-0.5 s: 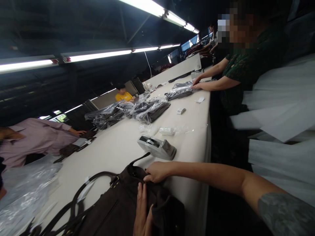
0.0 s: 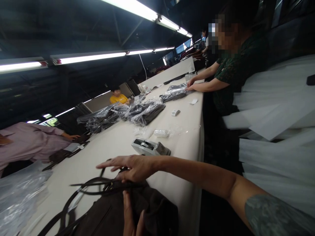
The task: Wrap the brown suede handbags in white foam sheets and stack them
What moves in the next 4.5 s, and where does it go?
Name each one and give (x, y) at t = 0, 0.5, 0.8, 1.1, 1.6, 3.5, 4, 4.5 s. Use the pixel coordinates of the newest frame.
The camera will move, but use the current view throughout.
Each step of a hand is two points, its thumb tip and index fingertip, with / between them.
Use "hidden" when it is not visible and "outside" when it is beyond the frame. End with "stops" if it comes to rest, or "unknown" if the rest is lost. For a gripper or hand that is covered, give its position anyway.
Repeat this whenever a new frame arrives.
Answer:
brown suede handbag: (118, 215) (113, 217) (116, 213) (118, 207) (116, 208) (115, 222) (120, 219) (120, 228)
right hand: (120, 176)/(102, 164) (154, 198)/(156, 210) (163, 211)/(157, 220) (157, 204)/(156, 222) (149, 212)/(145, 210) (162, 202)/(161, 194) (154, 202)/(153, 196) (161, 179)/(160, 182)

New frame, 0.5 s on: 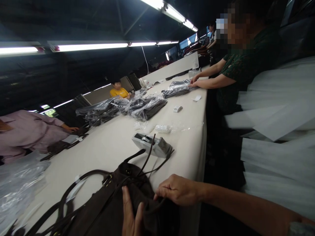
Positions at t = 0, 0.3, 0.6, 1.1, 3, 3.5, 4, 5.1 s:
brown suede handbag: (112, 211) (115, 208) (118, 202) (116, 202) (115, 216) (119, 213) (120, 222) (119, 219)
left hand: (144, 215)/(143, 201) (141, 198)/(135, 184) (137, 197)/(131, 182) unknown
right hand: (156, 194)/(157, 206) (167, 209)/(158, 216) (159, 201)/(157, 218) (149, 207)/(145, 205) (163, 198)/(161, 190) (155, 197)/(153, 191) (164, 175)/(162, 178) (138, 166)/(136, 162)

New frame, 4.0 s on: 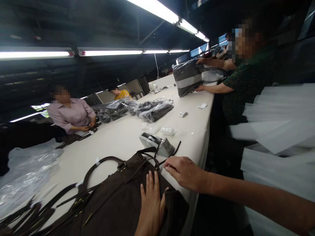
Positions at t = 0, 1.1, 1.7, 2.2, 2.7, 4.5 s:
brown suede handbag: (125, 203) (120, 207) (120, 215) outside outside outside
right hand: (165, 169)/(163, 171) (142, 162)/(140, 158) (137, 170)/(136, 159) (132, 174)/(132, 162) (124, 164)/(129, 163) outside

